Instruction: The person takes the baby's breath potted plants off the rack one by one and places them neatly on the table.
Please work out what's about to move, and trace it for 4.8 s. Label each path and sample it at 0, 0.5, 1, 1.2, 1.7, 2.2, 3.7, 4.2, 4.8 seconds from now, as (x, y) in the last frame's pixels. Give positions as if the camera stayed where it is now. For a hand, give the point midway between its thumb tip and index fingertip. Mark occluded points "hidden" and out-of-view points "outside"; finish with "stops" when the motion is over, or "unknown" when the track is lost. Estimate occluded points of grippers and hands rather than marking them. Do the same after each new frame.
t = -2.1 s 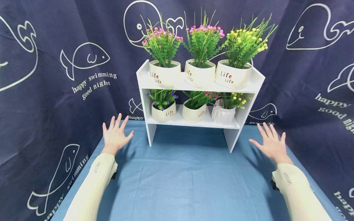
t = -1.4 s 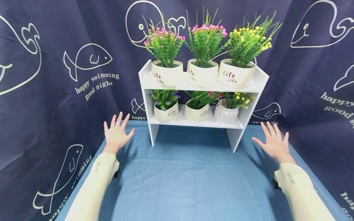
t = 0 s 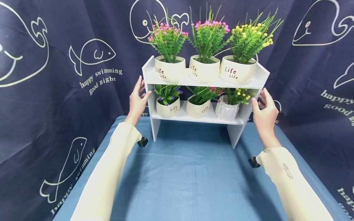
yellow baby's breath in cream Life pot: (241, 58) (241, 58) (241, 58) (241, 58) (242, 58) (242, 59) (241, 58) (230, 62) (209, 75)
right hand: (263, 92) (264, 89) (254, 75) (251, 70) (252, 65) (249, 65) (244, 71) (231, 74) (213, 86)

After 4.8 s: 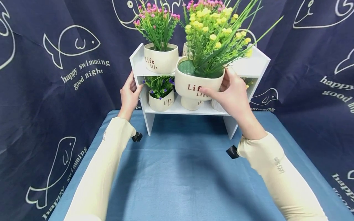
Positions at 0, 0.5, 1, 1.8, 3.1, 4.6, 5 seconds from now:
yellow baby's breath in cream Life pot: (205, 65) (188, 82) (174, 105) (167, 119) (161, 131) (156, 139) (157, 139)
right hand: (209, 78) (195, 98) (183, 116) (178, 129) (168, 141) (163, 147) (163, 148)

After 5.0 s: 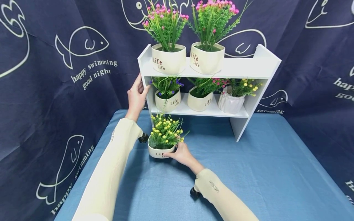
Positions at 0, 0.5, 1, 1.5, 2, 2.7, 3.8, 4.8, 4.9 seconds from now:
yellow baby's breath in cream Life pot: (163, 140) (163, 141) (158, 145) stops
right hand: (169, 149) (169, 149) (166, 151) (164, 150) (170, 146) (182, 129) (202, 82) (218, 59) (218, 58)

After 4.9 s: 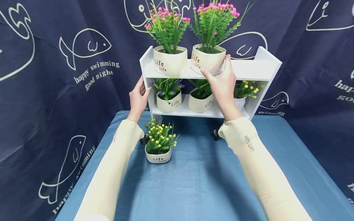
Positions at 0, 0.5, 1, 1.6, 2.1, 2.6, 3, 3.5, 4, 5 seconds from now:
pink baby's breath in cream Life pot: (210, 45) (209, 46) (209, 45) (212, 44) (211, 46) (205, 58) (205, 68) (200, 82) (197, 99) (195, 118)
right hand: (219, 60) (219, 56) (218, 54) (218, 53) (215, 57) (211, 70) (211, 78) (208, 93) (206, 107) (205, 124)

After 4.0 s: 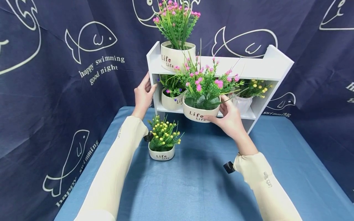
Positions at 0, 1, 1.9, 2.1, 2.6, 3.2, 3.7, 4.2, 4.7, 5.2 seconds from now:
pink baby's breath in cream Life pot: (204, 97) (201, 117) (197, 129) (196, 131) (196, 137) (192, 141) (189, 141) stops
right hand: (213, 106) (210, 123) (208, 135) (207, 137) (207, 143) (202, 146) (198, 146) (199, 150) (215, 135) (218, 102)

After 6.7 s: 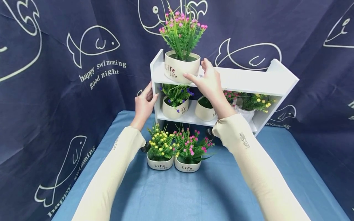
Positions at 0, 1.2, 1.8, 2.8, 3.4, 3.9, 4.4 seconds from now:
pink baby's breath in cream Life pot: (183, 53) (185, 53) (195, 61) (212, 85) (222, 97) (232, 117) (236, 127)
right hand: (198, 64) (194, 63) (204, 71) (221, 95) (232, 108) (242, 128) (246, 137)

